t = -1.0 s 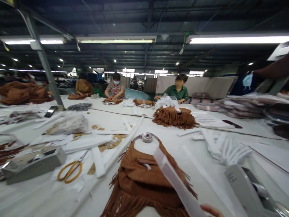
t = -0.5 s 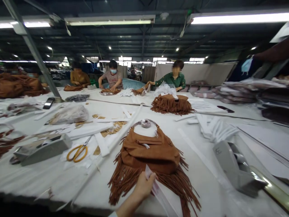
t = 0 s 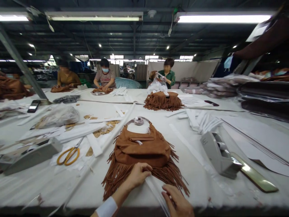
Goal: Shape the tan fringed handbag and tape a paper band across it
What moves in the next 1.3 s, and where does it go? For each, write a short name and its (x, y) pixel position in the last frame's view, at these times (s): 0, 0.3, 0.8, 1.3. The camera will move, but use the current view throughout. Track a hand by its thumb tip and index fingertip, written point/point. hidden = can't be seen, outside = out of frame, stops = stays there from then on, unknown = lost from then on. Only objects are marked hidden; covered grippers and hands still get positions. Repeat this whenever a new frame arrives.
translucent white paper band: (157, 193) (148, 179) (147, 177) (146, 176)
left hand: (150, 173)/(153, 171) (146, 167)/(149, 163) (136, 164)/(137, 159) (136, 164)/(137, 165)
right hand: (163, 191)/(159, 184) (154, 189)/(146, 184) (155, 184)/(150, 189) (153, 186)/(148, 181)

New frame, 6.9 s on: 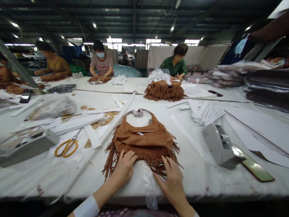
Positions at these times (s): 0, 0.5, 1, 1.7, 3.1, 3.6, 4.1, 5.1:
left hand: (129, 165)/(138, 156) (134, 166)/(140, 159) (136, 162)/(137, 153) (141, 143)/(144, 144) unknown
right hand: (155, 171)/(162, 158) (166, 161)/(162, 160) (169, 161)/(168, 155) (176, 139)/(176, 134) (161, 126)/(162, 131) (163, 127)/(163, 132) (166, 129)/(167, 129) (140, 130)/(141, 138)

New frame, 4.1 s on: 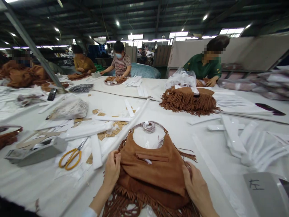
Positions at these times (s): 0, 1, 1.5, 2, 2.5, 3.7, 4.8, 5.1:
left hand: (118, 153)/(119, 152) (132, 177)/(132, 177) (128, 181)/(131, 182) (127, 183)/(132, 186) (126, 181)/(127, 182) (144, 162)/(137, 169) (146, 171)/(136, 174) (147, 174)/(136, 177)
right hand: (185, 168)/(185, 163) (147, 159)/(148, 168) (134, 166)/(136, 171) (132, 166)/(131, 170) (142, 179)/(142, 170) (142, 193)/(147, 170) (146, 190)/(149, 175) (145, 183)/(145, 180)

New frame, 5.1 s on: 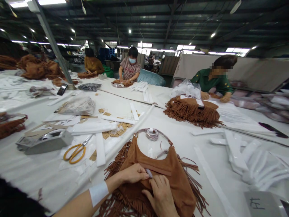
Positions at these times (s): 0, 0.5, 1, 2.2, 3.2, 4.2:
tan fringed handbag: (157, 182) (156, 186) (154, 183) (151, 182) (150, 184) (151, 191)
left hand: (150, 178)/(139, 179) (142, 182)/(143, 185) (136, 174)/(140, 178) (136, 171)/(138, 177) (122, 189)/(121, 185) outside/(140, 195)
right hand: (147, 187)/(148, 183) (148, 207)/(150, 202) (121, 194)/(129, 180) (126, 193)/(128, 194) (129, 194)/(128, 192) (139, 208)/(136, 197)

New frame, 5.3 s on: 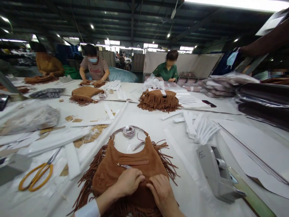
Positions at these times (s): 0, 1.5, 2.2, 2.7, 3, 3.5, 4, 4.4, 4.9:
tan fringed handbag: (131, 175) (131, 180) (132, 182) (132, 184) (132, 186) (132, 178) (132, 163) stops
left hand: (144, 176)/(139, 184) (156, 186)/(151, 185) (135, 196)/(134, 187) (134, 179)/(130, 187) (130, 180)/(130, 184) (130, 166)/(132, 167) (131, 158)/(133, 158) stops
right hand: (151, 183)/(150, 182) (161, 168)/(159, 165) (140, 181)/(140, 185) (126, 202)/(132, 188) (121, 216)/(126, 200) (125, 180)/(127, 182) (128, 165)/(129, 167) (126, 164)/(129, 171) (119, 189)/(126, 176)

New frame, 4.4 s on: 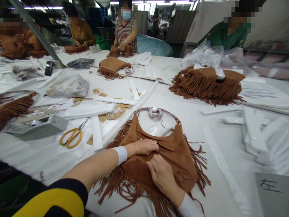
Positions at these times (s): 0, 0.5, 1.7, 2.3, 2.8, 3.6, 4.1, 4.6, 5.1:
tan fringed handbag: (157, 158) (157, 159) (155, 161) (155, 162) (153, 161) (153, 163) (153, 169) (155, 170) (153, 168)
left hand: (154, 150)/(156, 151) (154, 149)/(156, 151) (158, 149)/(156, 152) (165, 199)/(167, 178) (170, 186)/(168, 178) (170, 190)/(165, 178) (167, 174)/(161, 180) (163, 180)/(169, 172) (164, 178)/(169, 168)
right hand: (149, 161)/(151, 168) (137, 181)/(146, 172) (164, 188)/(168, 173) (174, 195)/(180, 183) (184, 171)/(181, 179) (182, 181)/(179, 178) (159, 194)/(170, 181) (152, 191)/(164, 179) (148, 195)/(160, 185)

